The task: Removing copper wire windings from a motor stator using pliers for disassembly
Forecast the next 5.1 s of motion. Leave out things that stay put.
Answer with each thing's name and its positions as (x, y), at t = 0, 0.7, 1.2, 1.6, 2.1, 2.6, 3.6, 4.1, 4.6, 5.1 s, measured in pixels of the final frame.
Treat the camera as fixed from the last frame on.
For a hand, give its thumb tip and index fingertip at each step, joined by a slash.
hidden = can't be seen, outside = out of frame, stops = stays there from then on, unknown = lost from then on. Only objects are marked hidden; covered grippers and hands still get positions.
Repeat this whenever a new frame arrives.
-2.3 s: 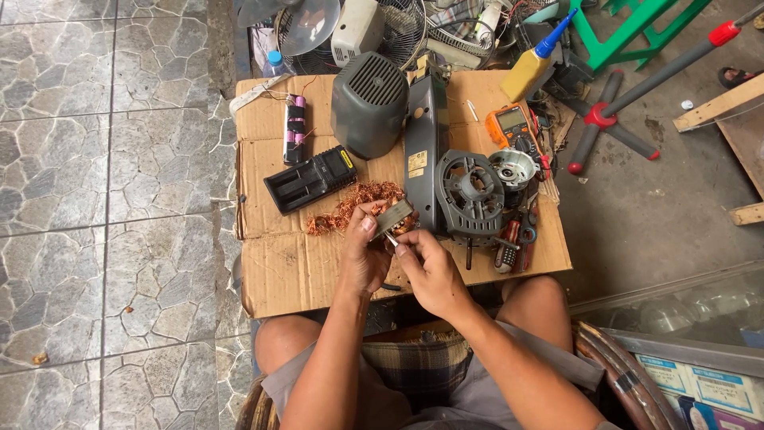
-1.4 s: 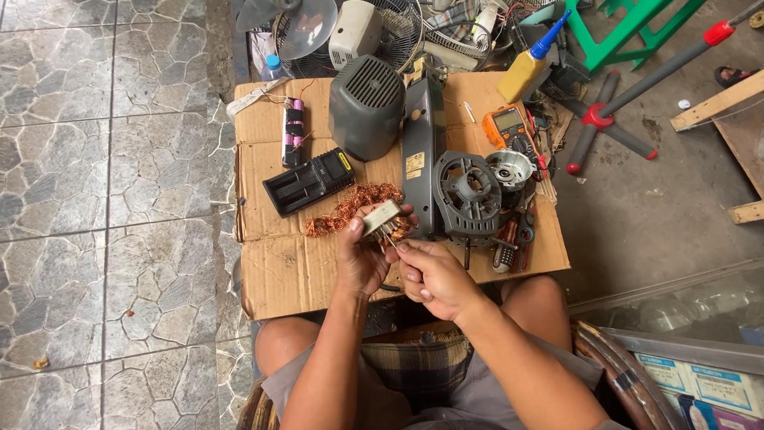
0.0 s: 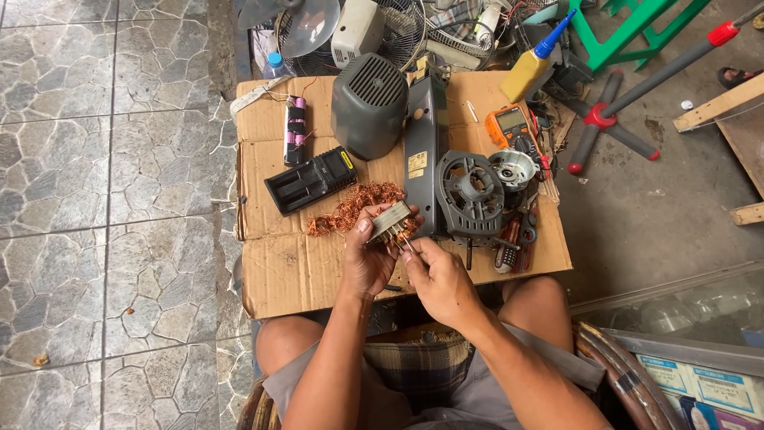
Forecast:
metal tweezers: (407, 244) (406, 245) (408, 244) (406, 245) (409, 240) (400, 239) (398, 246) (396, 242) (390, 240) (402, 242)
left hand: (367, 225)/(389, 208) (357, 221)/(386, 207) (365, 225)/(390, 208) (364, 223)/(389, 208) (378, 229)/(387, 206) (366, 222)/(386, 206) (381, 232)/(388, 208) (387, 223)/(383, 204) (362, 214)/(377, 206) (369, 220)/(382, 206)
right hand: (409, 257)/(401, 260) (406, 257)/(400, 264) (409, 258)/(403, 266) (405, 254)/(399, 261) (404, 245)/(397, 257) (396, 247)/(391, 255) (402, 253)/(399, 249) (401, 255)/(397, 261) (394, 252)/(390, 254) (412, 255)/(405, 254)

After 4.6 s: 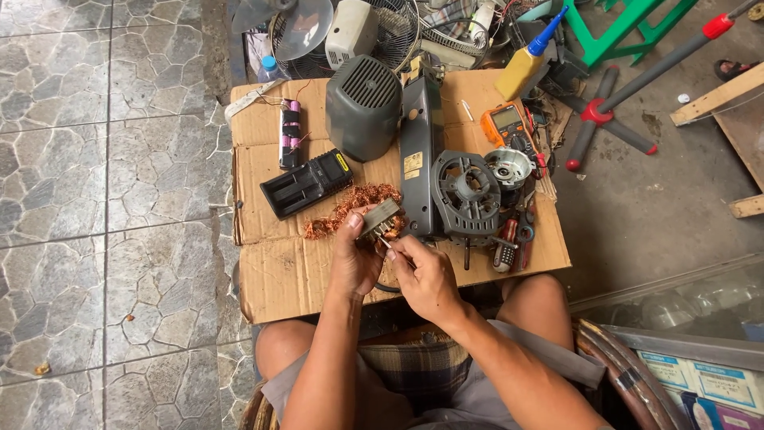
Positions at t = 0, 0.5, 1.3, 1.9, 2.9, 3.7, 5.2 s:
motor stator with copper windings: (380, 219) (386, 222) (386, 223) (396, 220) (391, 224) (382, 221) (398, 234)
left hand: (357, 217)/(372, 208) (364, 223)/(377, 208) (359, 225)/(382, 212) (377, 225)/(382, 208) (368, 230)/(381, 209) (360, 221)/(381, 205) (365, 226)/(403, 220)
right hand: (390, 254)/(386, 257) (408, 257)/(402, 257) (401, 257)/(395, 257) (397, 252)/(391, 251) (401, 256)/(397, 260) (403, 253)/(399, 260) (397, 232)/(404, 215)

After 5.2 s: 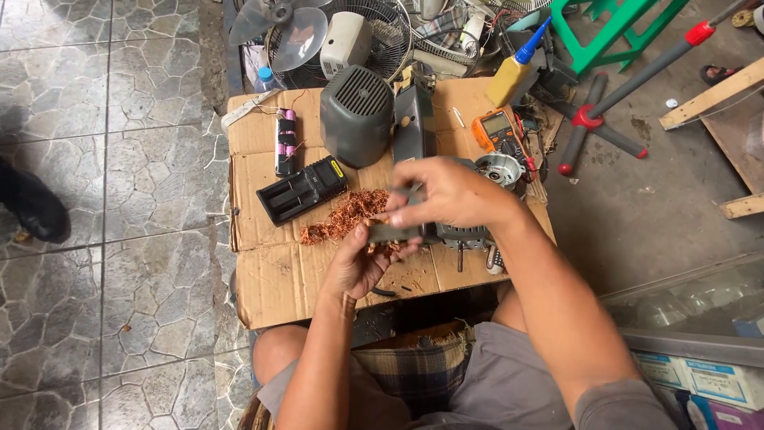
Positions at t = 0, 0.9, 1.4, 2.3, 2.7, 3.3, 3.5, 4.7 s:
motor stator with copper windings: (392, 234) (360, 218) (358, 218) (363, 220) (360, 220) (369, 222) (360, 217) (364, 219)
black-handled cutting pliers: (384, 282) (384, 282) (384, 282) (370, 268) (400, 254) (389, 256) (443, 261) (409, 271)
left hand: (359, 226)/(397, 221) (329, 225)/(363, 204) (326, 217)/(367, 204) (334, 221)/(367, 207) (330, 221)/(361, 205) (340, 224)/(368, 204) stops
right hand: (390, 231)/(395, 214) (424, 279)/(416, 262) (421, 275)/(413, 269) (370, 282)/(377, 268) (407, 271)/(407, 273) (393, 261)/(393, 290) (440, 310)/(452, 326) (426, 280)/(409, 301)

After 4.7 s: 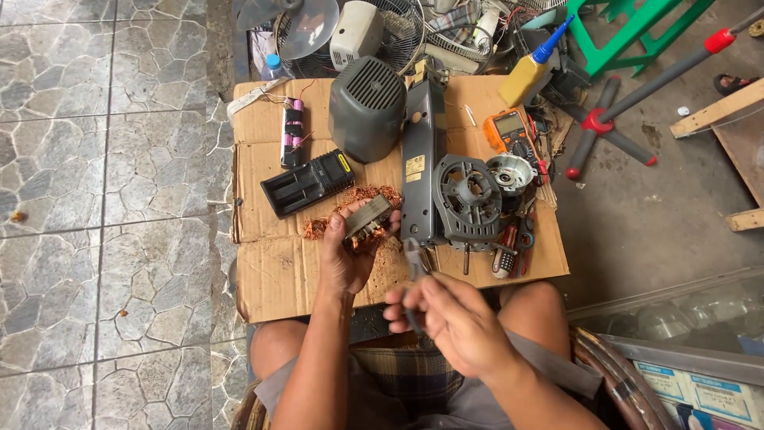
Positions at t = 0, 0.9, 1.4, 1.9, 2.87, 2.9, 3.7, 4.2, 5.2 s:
motor stator with copper windings: (366, 219) (380, 228) (353, 217) (362, 221) (376, 224) (377, 225) (390, 226) (387, 225) (382, 225)
metal tweezers: (430, 260) (430, 260) (430, 260) (422, 259) (419, 284) (420, 286) (403, 254) (399, 250) (408, 251)
black-handled cutting pliers: (415, 282) (400, 276) (393, 287) (385, 281) stops
left hand: (340, 222)/(369, 202) (359, 241)/(385, 208) (325, 226)/(354, 204) (329, 223)/(365, 204) (353, 222)/(379, 209) (354, 222)/(380, 209) (372, 225)/(390, 211) (370, 221)/(386, 209) (364, 222)/(383, 207)
right hand: (428, 285)/(410, 306) (415, 264)/(399, 280) (387, 297)/(393, 311) (417, 284)/(420, 280) (434, 301)/(434, 299) (435, 301)/(433, 298) (409, 255)/(403, 256) (401, 256)/(395, 254) (404, 259)/(402, 261)

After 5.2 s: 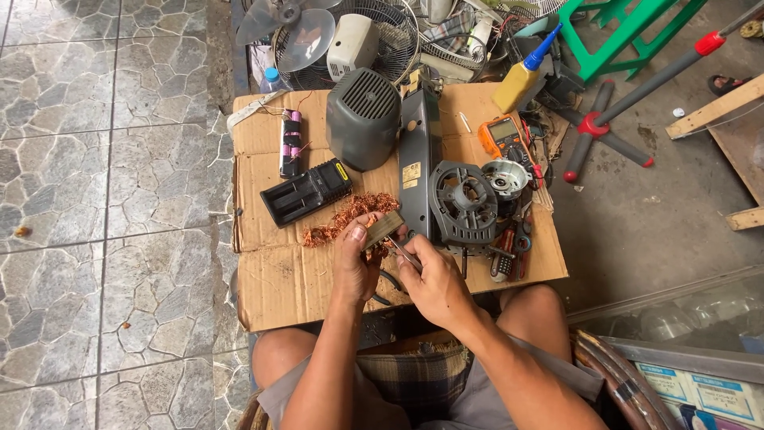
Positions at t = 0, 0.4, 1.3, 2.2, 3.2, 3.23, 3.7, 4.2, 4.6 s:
metal tweezers: (403, 253) (399, 251) (411, 257) (393, 249) (395, 249) (393, 249) (398, 252) (396, 251) (390, 245)
left hand: (363, 227)/(382, 212) (367, 228)/(386, 215) (346, 228)/(372, 211) (368, 229)/(383, 211) (378, 228)/(383, 215) (377, 228)/(383, 214) (385, 236)/(385, 213) (388, 242)/(381, 212) (366, 233)/(382, 209)
right hand: (402, 263)/(401, 265) (396, 256)/(393, 257) (418, 266)/(411, 253) (406, 255)/(396, 254) (400, 254)/(393, 251) (400, 255)/(392, 252) (399, 254)/(401, 253) (398, 253)/(399, 255) (397, 254)/(393, 257)

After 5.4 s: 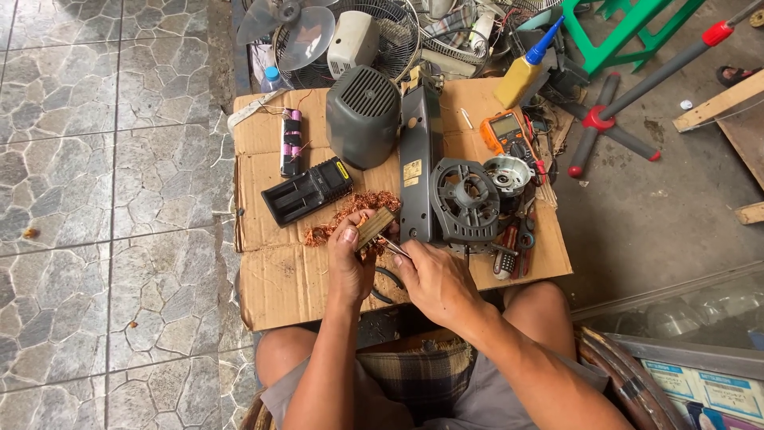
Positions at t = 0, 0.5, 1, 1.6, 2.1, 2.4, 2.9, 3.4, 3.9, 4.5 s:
metal tweezers: (395, 248) (391, 244) (386, 242) (384, 240) (383, 239) (384, 239) (384, 239) (384, 239) (385, 242) (388, 243)
left hand: (355, 229)/(376, 209) (378, 232)/(381, 209) (357, 231)/(376, 210) (381, 232)/(381, 211) (348, 228)/(372, 212) (354, 227)/(373, 212) (367, 224)/(375, 211) (350, 226)/(378, 207) (330, 227)/(379, 213) (350, 227)/(375, 215)
right hand: (402, 258)/(402, 262) (400, 249)/(400, 264) (398, 255)/(398, 260) (395, 256)/(394, 268) (387, 247)/(388, 265) (389, 249)/(386, 262) (390, 251)/(384, 261) (392, 240)/(389, 259) (396, 244)/(392, 262) (395, 249)/(398, 260)

